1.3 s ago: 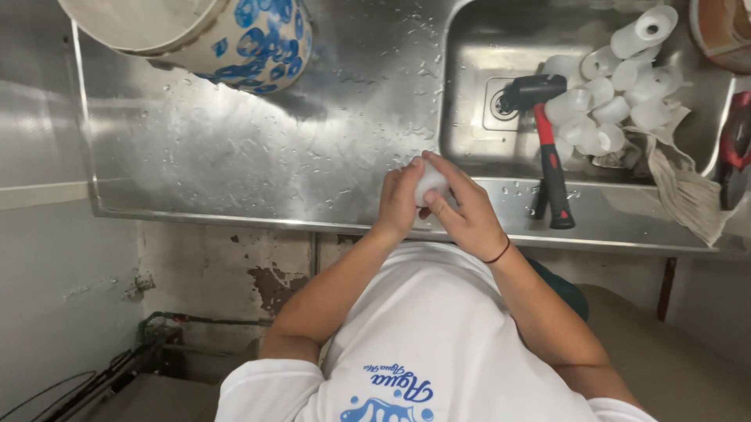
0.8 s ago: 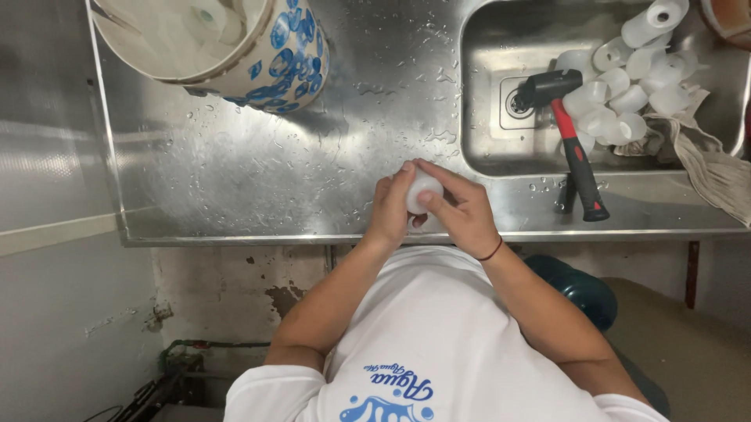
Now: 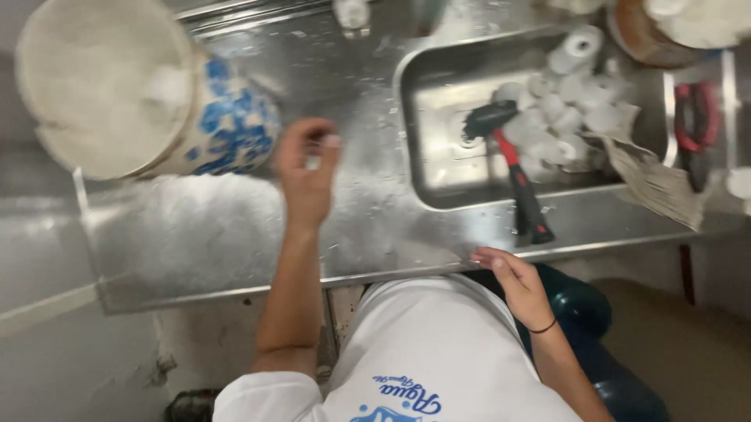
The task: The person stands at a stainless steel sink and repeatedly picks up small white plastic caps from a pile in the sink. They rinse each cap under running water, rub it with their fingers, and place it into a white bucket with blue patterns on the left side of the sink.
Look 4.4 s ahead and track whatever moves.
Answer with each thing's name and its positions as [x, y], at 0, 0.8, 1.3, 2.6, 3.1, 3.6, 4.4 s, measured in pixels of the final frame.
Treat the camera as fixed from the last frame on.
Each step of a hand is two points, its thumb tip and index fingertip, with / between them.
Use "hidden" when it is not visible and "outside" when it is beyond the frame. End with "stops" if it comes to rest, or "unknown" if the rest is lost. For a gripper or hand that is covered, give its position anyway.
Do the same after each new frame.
white plastic cap: hidden [504, 101] [458, 194] [405, 234] [316, 235] [522, 216] [460, 246]
left hand: [335, 135]/[328, 124] [511, 117]/[502, 84] [460, 194]/[445, 178] [401, 212]/[415, 224] [351, 249]/[298, 246] [407, 254]/[374, 191] [456, 274]/[437, 235]
right hand: [496, 259]/[480, 250] [731, 39]/[730, 30] unknown

